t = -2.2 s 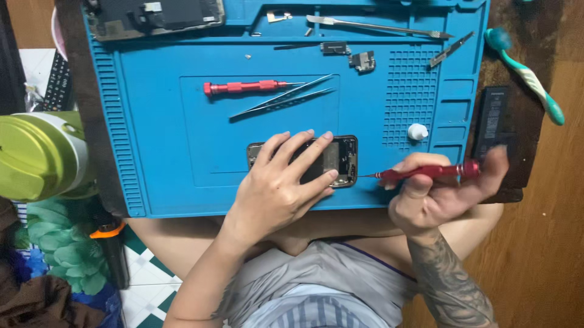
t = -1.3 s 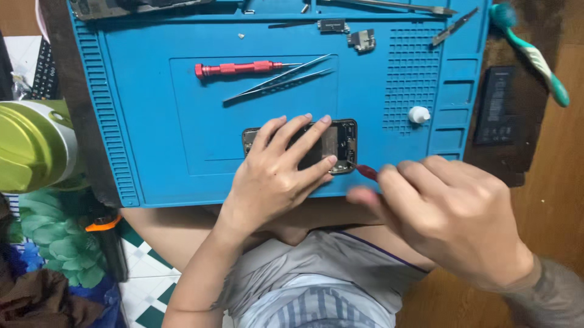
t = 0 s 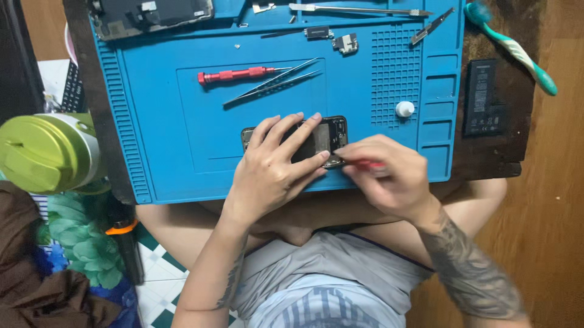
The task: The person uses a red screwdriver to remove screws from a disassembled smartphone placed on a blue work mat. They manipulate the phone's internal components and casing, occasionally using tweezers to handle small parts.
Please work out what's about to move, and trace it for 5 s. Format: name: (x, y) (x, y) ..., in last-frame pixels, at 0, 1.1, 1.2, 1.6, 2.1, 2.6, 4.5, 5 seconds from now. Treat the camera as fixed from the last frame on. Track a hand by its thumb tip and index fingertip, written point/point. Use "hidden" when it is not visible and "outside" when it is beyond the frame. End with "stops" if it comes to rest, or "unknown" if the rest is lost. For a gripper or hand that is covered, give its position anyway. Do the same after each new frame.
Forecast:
red precision screwdriver: (367, 165) (527, 107) (531, 109) (527, 110) (526, 113) (412, 139) (428, 162) (431, 159)
left hand: (328, 167)/(326, 155) (328, 165)/(328, 153) (328, 165)/(327, 154) (329, 165)/(327, 153) (329, 166)/(328, 154) (330, 164)/(326, 152) (329, 162)/(338, 146) (328, 162)/(338, 147)
right hand: (346, 166)/(346, 157) (451, 123)/(520, 103) (479, 113)/(523, 105) (452, 127)/(515, 104) (455, 117)/(515, 107) (377, 146)/(468, 96) (386, 164)/(404, 152) (392, 156)/(403, 147)

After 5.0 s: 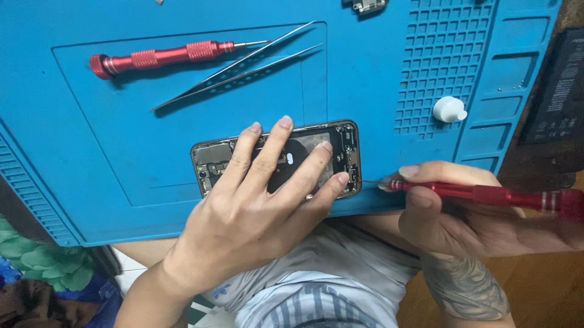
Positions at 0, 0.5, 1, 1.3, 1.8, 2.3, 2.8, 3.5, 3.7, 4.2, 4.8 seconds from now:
red precision screwdriver: (479, 193) (474, 183) (472, 169) (475, 168) (477, 179) (441, 207) (325, 105) (307, 96) stops
red precision screwdriver: (172, 55) (172, 55) (172, 55) (172, 55) (172, 55) (172, 55) (172, 55) (172, 55) (141, 59) (457, 192) (401, 222)
left hand: (329, 196)/(344, 177) (330, 190)/(332, 177) (327, 195)/(323, 180) (333, 179)/(338, 169) (340, 193)/(349, 154) (336, 208)/(335, 155) (308, 214)/(313, 179) (284, 194)/(288, 177) (309, 190)/(286, 189) (340, 202)/(333, 165) (340, 208)/(329, 163)
right hand: (421, 183)/(433, 163) (420, 176)/(483, 152) (421, 155)/(581, 163) (428, 156)/outside (434, 163)/outside (394, 192)/(508, 232) (386, 80)/(341, 94) (246, 81)/(241, 61) (157, 38)/(167, 38) (471, 182)/(501, 197) (371, 220)/(407, 231)

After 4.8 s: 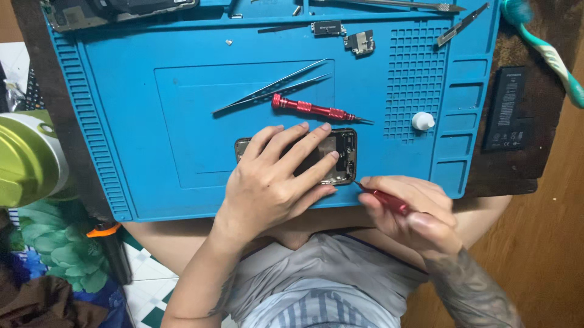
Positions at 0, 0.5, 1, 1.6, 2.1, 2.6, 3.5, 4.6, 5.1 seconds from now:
red precision screwdriver: (386, 199) (363, 193) (465, 173) (579, 151) (566, 128) (579, 144) outside outside (561, 131)
right hand: (364, 198)/(390, 201) (380, 203)/(380, 205) (362, 210)/(360, 207) (581, 151)/(580, 141) (472, 133)/(561, 122) (522, 127)/outside (576, 138)/outside (487, 149)/(551, 148) (460, 146)/(519, 138)

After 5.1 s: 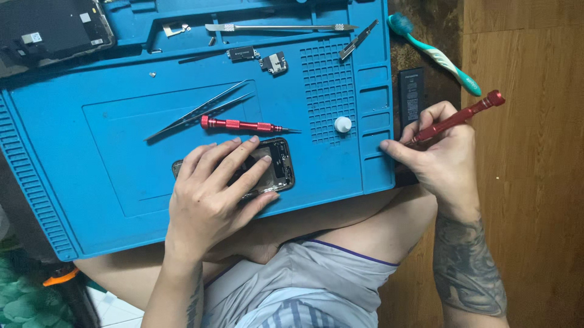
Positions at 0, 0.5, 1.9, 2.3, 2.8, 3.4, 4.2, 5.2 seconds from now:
red precision screwdriver: (454, 119) (406, 166) (338, 176) (319, 198) (323, 191) (310, 190) (384, 186) (355, 179)
left hand: (279, 190)/(266, 161) (281, 192)/(272, 168) stops
right hand: (383, 143)/(425, 129) (372, 162)/(380, 157) (328, 168)/(337, 182) (296, 198)/(295, 188) (296, 203)/(305, 178) (313, 203)/(328, 195) (352, 182)/(384, 174) (333, 179)/(395, 171)

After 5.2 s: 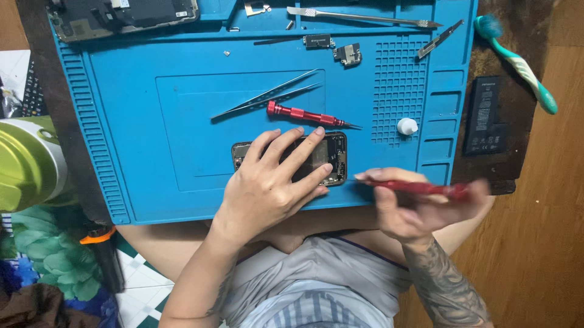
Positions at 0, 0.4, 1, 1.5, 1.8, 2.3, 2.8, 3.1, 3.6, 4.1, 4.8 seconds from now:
opened smartphone housing: (290, 161) (290, 161) (290, 161) (290, 161) (290, 161) (290, 161) (283, 174) (366, 120) (354, 104) (354, 91) (354, 85)
red precision screwdriver: (415, 188) (536, 148) (539, 150) (405, 159) (406, 158) (416, 150) (428, 162) (436, 155) (418, 142) (394, 125) (396, 122)
left hand: (334, 186)/(327, 169) (334, 187)/(329, 170) (333, 188)/(328, 171) (334, 186)/(326, 170) (333, 180)/(326, 166) (328, 183)/(340, 150) (271, 194)/(248, 174) (336, 159)/(355, 113) (321, 125)/(331, 94) (321, 120)/(328, 83) (321, 118)/(312, 94)
right hand: (385, 184)/(470, 186) (508, 146)/(544, 137) (456, 146)/(542, 138) (377, 161)/(468, 141) (374, 155)/(450, 149) (384, 150)/(476, 134) (391, 162)/(491, 145) (403, 159)/(500, 137) (383, 148)/(459, 139) (363, 130)/(433, 119) (364, 129)/(435, 113)

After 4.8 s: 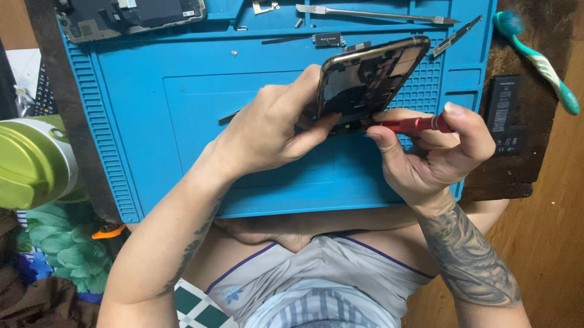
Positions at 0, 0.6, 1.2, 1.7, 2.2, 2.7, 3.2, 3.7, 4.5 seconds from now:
opened smartphone housing: (367, 86) (367, 89) (366, 88) (359, 79) (357, 79) (355, 75) (339, 76) (342, 77) (339, 90)
red precision screwdriver: (411, 125) (404, 129) (375, 128) hidden hidden hidden (384, 102) (395, 98) (482, 169)
left hand: (332, 120)/(323, 95) (332, 121)/(330, 96) (332, 122)/(329, 97) (330, 121)/(323, 100) (330, 120)/(330, 94) (331, 116)/(328, 82) (329, 102)/(324, 42) (329, 103)/(326, 47) (334, 124)/(320, 66)
right hand: (377, 131)/(454, 117) (371, 133)/(444, 129) (362, 139)/(390, 122) (384, 125)/(395, 131) (362, 116)/(372, 124) (353, 119)/(373, 115) (387, 114)/(379, 101) (394, 109)/(390, 103) (471, 178)/(490, 154)

